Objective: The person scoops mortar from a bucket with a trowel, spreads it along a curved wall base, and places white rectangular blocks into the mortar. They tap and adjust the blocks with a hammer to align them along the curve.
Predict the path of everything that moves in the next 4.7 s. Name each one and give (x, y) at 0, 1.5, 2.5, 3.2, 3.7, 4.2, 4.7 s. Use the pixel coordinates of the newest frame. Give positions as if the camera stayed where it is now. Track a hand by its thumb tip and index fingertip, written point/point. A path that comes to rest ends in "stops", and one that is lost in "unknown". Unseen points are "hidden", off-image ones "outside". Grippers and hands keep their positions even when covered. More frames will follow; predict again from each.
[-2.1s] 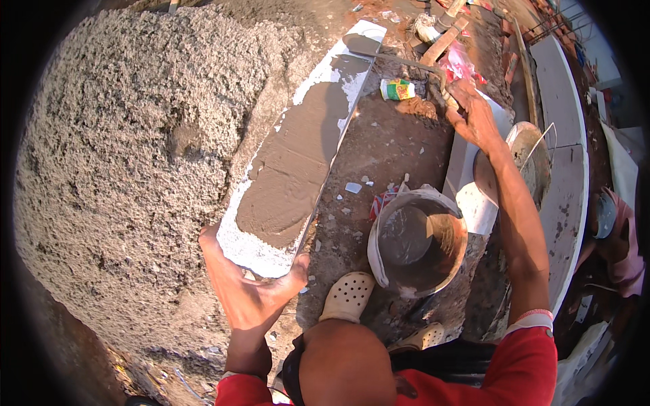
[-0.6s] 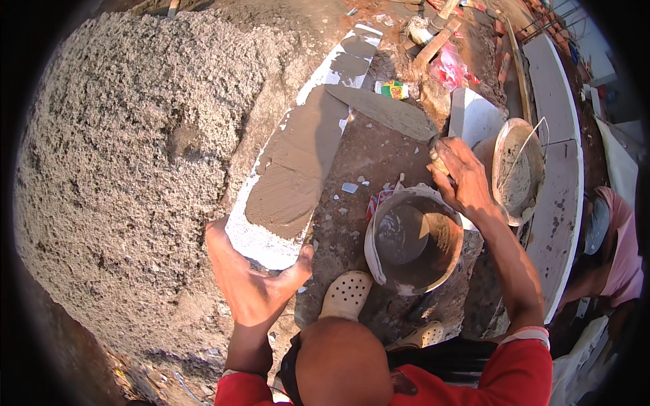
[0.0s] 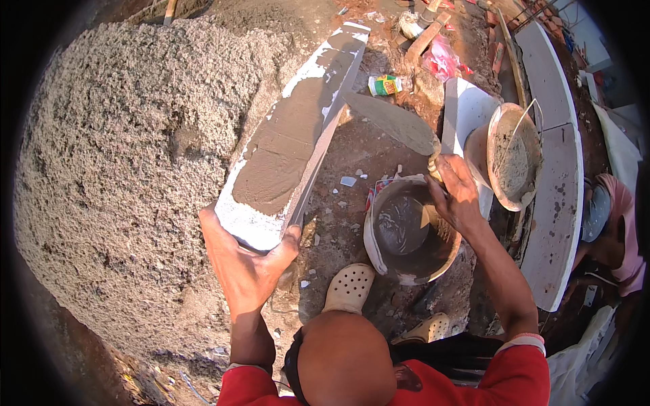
white rectangular block: (292, 142) (335, 164) (364, 125) (568, 353) outside outside outside
wooden-handled trowel: (406, 130) (431, 255) (441, 252) stops
left hand: (289, 228)/(231, 203) (315, 223)/(249, 181) (205, 323)/(178, 108) (559, 343)/(581, 276) outside (427, 402)/(418, 396) (445, 363)/(435, 355)
right hand: (429, 178)/(434, 154) (423, 267)/(422, 260) (380, 296)/(376, 241) outside outside outside outside

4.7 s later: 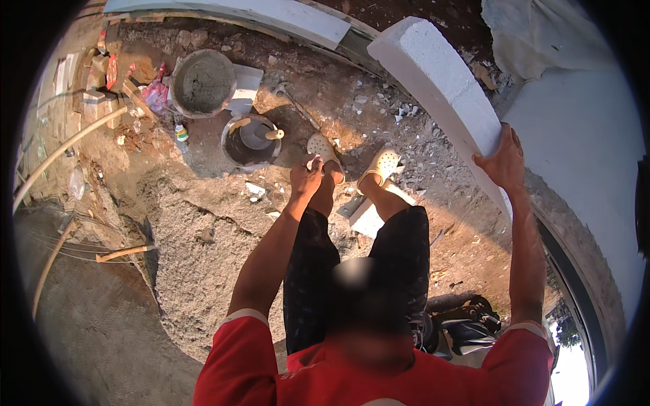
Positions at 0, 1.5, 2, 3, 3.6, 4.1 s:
white rectangular block: (452, 107) (410, 63) (409, 79) (422, 81) (409, 74) (407, 71)
left hand: (320, 160)/(316, 160) (392, 71)/(359, 54) (343, 45)/(348, 23) (329, 38)/(352, 26) (329, 41)/(348, 27) (334, 41)/(352, 27)
right hand: (479, 155)/(500, 124) (430, 91)/(440, 67) (424, 92)/(436, 73) (489, 144)/(489, 131) (480, 135)/(487, 134) (488, 142)/(490, 134)

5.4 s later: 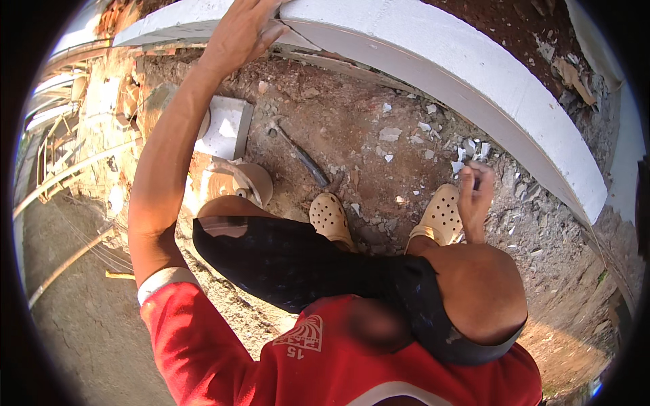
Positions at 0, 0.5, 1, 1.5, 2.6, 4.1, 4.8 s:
white rectangular block: (462, 83) (456, 65) (465, 70) stops
claw hammer: (300, 152) (294, 141) (314, 140) (420, 134) (540, 25) (557, 108) (593, 226)
left hand: (286, 27)/outside (268, 16)/outside (317, 32)/outside (320, 30)/outside (319, 26)/outside (323, 35)/outside (468, 88)/(536, 83)
right hand: (466, 169)/(472, 163) (312, 171)/(307, 153) (348, 168)/(348, 149) (450, 194)/(453, 174) (534, 143)/(559, 95) (554, 179)/(572, 142) (566, 271)/(583, 253)

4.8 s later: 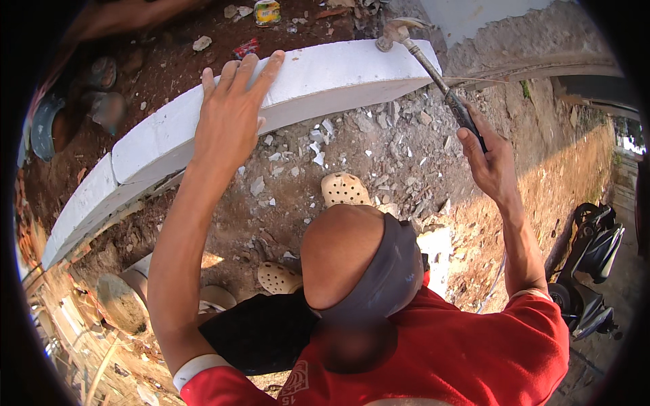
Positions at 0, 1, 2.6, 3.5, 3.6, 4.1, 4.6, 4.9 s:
claw hammer: (435, 76) (378, 69) (322, 42) (347, 85) (350, 83) (352, 97) (353, 96) (330, 85)
left hand: (254, 111)/(281, 54) (176, 149)/(162, 98) (163, 163)/(148, 125) (177, 148)/(173, 111) (177, 147)/(173, 110) (172, 152)/(171, 113) (174, 154)/(170, 115) (161, 166)/(146, 126)
right hand: (462, 129)/(464, 100) (419, 128)/(414, 95) (367, 98)/(363, 58) (397, 134)/(390, 96) (397, 135)/(393, 97) (396, 154)/(393, 111) (395, 154)/(394, 112) (380, 142)/(373, 105)

